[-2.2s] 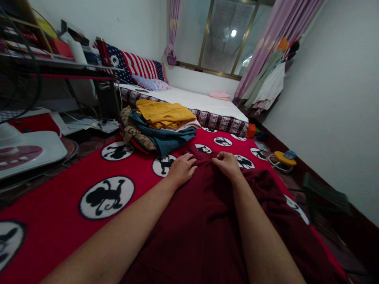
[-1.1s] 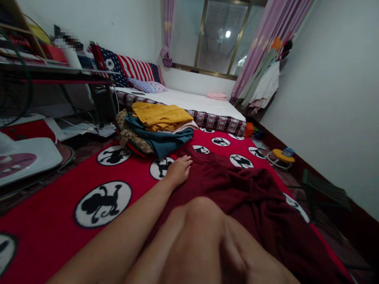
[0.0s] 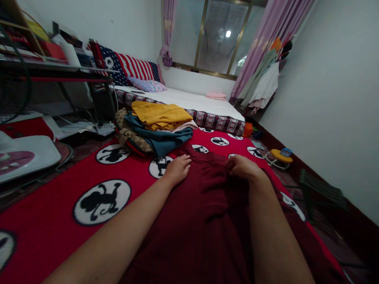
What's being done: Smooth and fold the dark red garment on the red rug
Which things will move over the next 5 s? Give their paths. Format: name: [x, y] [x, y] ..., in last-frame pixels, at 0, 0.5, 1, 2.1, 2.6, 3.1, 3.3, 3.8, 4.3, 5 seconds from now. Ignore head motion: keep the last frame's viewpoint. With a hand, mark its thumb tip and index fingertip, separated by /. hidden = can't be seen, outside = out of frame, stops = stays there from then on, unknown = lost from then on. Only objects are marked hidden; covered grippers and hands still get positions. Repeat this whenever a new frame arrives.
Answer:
dark red garment: [213, 217] [214, 217] [213, 217] [218, 236] [218, 237] [217, 242] [212, 239] [215, 237] [216, 244] [214, 244]
left hand: [189, 165]/[193, 161] [191, 166]/[192, 161] [198, 171]/[203, 164] [203, 178]/[203, 165] [204, 177]/[203, 165] [187, 155]/[190, 155] [178, 147]/[184, 152] [188, 159]/[190, 157] [188, 159]/[189, 157] [210, 175]/[197, 178]
right hand: [234, 174]/[225, 169] [237, 169]/[239, 170] [200, 172]/[199, 171] [296, 170]/[291, 171] unknown

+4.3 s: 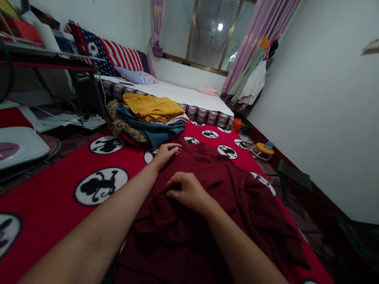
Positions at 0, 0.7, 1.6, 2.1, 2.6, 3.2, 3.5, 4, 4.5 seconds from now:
left hand: [181, 148]/[182, 147] [200, 160]/[189, 164] [185, 128]/[182, 124] [172, 148]/[173, 146] [167, 151]/[162, 152] [150, 130]/[146, 127] [150, 125]/[146, 122] [150, 127]/[147, 124] [202, 138]/[200, 134]
right hand: [168, 192]/[165, 187] [208, 157]/[209, 157] [230, 163]/[228, 164] [225, 172]/[227, 171] [205, 174]/[205, 175] [188, 182]/[187, 171] [177, 199]/[179, 187] [204, 170]/[207, 165] [219, 149]/[208, 154]

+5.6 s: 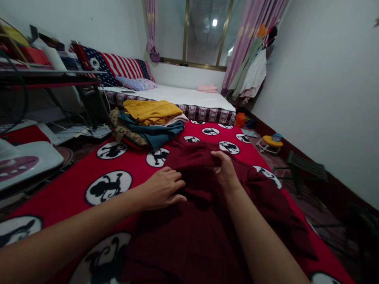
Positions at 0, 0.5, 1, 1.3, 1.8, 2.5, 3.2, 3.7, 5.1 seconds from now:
dark red garment: [204, 211] [206, 209] [207, 208] [207, 206] [207, 206] [204, 207] [204, 204] [203, 201] [207, 203]
left hand: [187, 201]/[184, 190] [186, 163]/[184, 158] [188, 161]/[190, 158] [179, 149]/[185, 142] [175, 143]/[178, 143] [176, 151]/[180, 145] [164, 155]/[167, 150] [167, 155]/[169, 146] [195, 167]/[198, 160]
right hand: [212, 153]/[213, 154] [215, 159]/[222, 162] [209, 166]/[209, 165] [206, 164]/[217, 152] [208, 157]/[209, 154] [188, 170]/[189, 158] [176, 181]/[173, 180] [195, 165]/[197, 160] [196, 166]/[195, 161]

